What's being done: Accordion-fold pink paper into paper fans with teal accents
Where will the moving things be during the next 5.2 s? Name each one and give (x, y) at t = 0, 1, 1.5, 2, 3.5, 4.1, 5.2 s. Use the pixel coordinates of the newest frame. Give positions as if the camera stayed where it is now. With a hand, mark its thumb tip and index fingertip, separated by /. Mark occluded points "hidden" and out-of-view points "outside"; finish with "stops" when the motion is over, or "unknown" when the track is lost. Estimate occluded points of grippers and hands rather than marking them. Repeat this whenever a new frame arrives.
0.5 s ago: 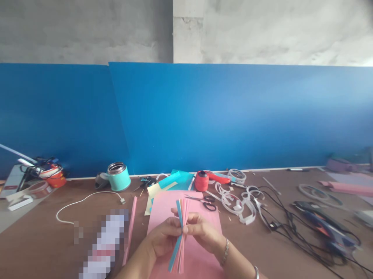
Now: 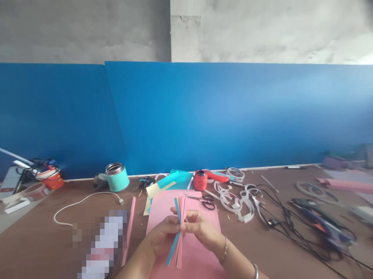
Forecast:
pleated pink paper with teal edges: (179, 229) (174, 220) (173, 222) (176, 225) (185, 214) (184, 212) (176, 205)
left hand: (183, 227)/(184, 227) (178, 214)/(177, 218) (177, 217)/(176, 222) (178, 222)/(180, 223) (187, 214)/(191, 216) (187, 213)/(189, 214) (176, 207)/(176, 204)
right hand: (180, 227)/(174, 222) (184, 214)/(181, 208) (187, 214)/(184, 214) (182, 218)/(176, 219) (185, 208)/(183, 212) (185, 208)/(182, 209) (187, 210)/(184, 213)

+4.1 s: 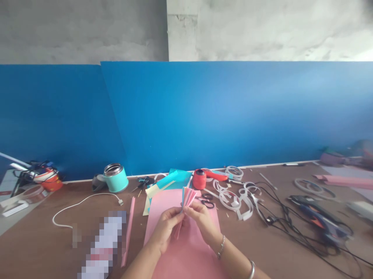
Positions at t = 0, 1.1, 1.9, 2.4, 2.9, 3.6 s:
pleated pink paper with teal edges: (183, 211) (176, 205) (177, 206) (178, 206) (178, 206) (180, 209)
left hand: (186, 212)/(188, 213) (175, 206)/(175, 204) (174, 209)/(178, 203) (174, 209)/(178, 203) (175, 209)/(179, 204) (178, 211)/(183, 207)
right hand: (184, 207)/(181, 208) (186, 209)/(183, 212) (185, 205)/(186, 218) (185, 205)/(186, 218) (185, 205)/(186, 218) (184, 204)/(186, 214)

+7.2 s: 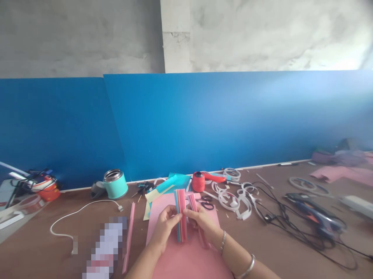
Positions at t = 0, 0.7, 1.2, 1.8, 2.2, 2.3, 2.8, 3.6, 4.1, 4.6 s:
pleated pink paper with teal edges: (181, 215) (181, 213) (182, 211) (182, 209) (182, 206) (181, 205) (180, 202) stops
folded plain pink paper strip: (198, 221) (200, 220) (200, 219) (201, 216) (204, 214) (204, 214) (209, 210) (211, 209) (208, 209) (205, 211)
left hand: (182, 213)/(181, 213) (180, 210)/(180, 209) (178, 208)/(179, 206) (174, 205)/(175, 203) (170, 203)/(170, 202) (169, 203)/(168, 202) (159, 201)/(158, 200) (156, 201)/(154, 201) (161, 201)/(159, 201) (166, 202)/(164, 197)
right hand: (183, 209)/(188, 215) (185, 206)/(191, 214) (187, 204)/(191, 211) (189, 203)/(195, 208) (194, 199)/(200, 208) (195, 199)/(201, 207) (198, 197)/(206, 202) (200, 196)/(207, 201) (198, 197)/(204, 204) (195, 199)/(199, 202)

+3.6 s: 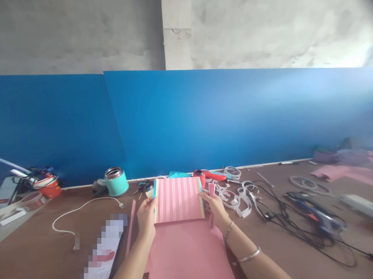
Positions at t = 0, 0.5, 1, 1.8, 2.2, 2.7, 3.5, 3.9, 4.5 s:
left hand: (157, 198)/(155, 198) (161, 198)/(160, 199) (166, 200)/(164, 194) (166, 198)/(165, 194) (166, 198)/(164, 195) (165, 199)/(161, 194) (159, 196)/(160, 197) stops
right hand: (200, 194)/(207, 199) (198, 195)/(204, 201) (196, 197)/(199, 200) stops

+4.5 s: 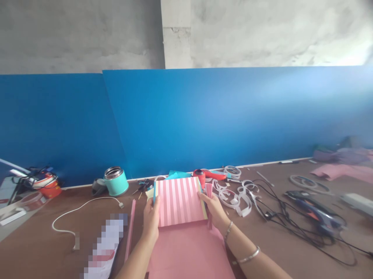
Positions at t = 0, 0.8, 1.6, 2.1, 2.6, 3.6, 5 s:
pleated pink paper with teal edges: (180, 201) (182, 208) (183, 206) (184, 206) (186, 205) (185, 206) (184, 209)
left hand: (159, 196)/(160, 198) (166, 198)/(166, 199) (168, 200)/(166, 199) (169, 200)/(168, 203) unknown
right hand: (198, 193)/(201, 198) (190, 204)/(192, 200) (192, 197)/(193, 199) (193, 196)/(194, 199) (195, 195)/(193, 196) (194, 196)/(192, 195) (190, 201)/(192, 203)

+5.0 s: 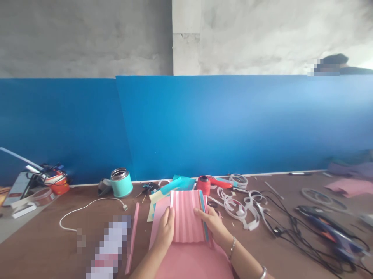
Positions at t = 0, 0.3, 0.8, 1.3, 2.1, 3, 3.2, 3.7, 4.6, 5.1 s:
pleated pink paper with teal edges: (188, 216) (187, 219) (189, 222) (185, 221) (185, 223) (181, 221) (180, 221) (185, 221) (186, 219) (187, 216)
folded plain pink paper strip: hidden (204, 225) (202, 226) (203, 227) (205, 227) (204, 229) (196, 232) (187, 230) (189, 219) (189, 215)
left hand: (174, 208)/(172, 206) (179, 211)/(175, 206) (187, 216)/(183, 210) (179, 212)/(176, 208) (183, 213)/(183, 211) (183, 211)/(186, 221) (186, 212)/(185, 223) (188, 216)/(193, 223) (193, 219)/(196, 219) (189, 218)/(192, 226)
right hand: (194, 209)/(196, 211) (191, 209)/(190, 209) (188, 212)/(185, 207) (189, 212)/(187, 210) (188, 215)/(190, 216) (196, 205)/(196, 215) (193, 209)/(194, 215) (193, 209)/(194, 216) (192, 210)/(194, 212) (192, 211)/(194, 209)

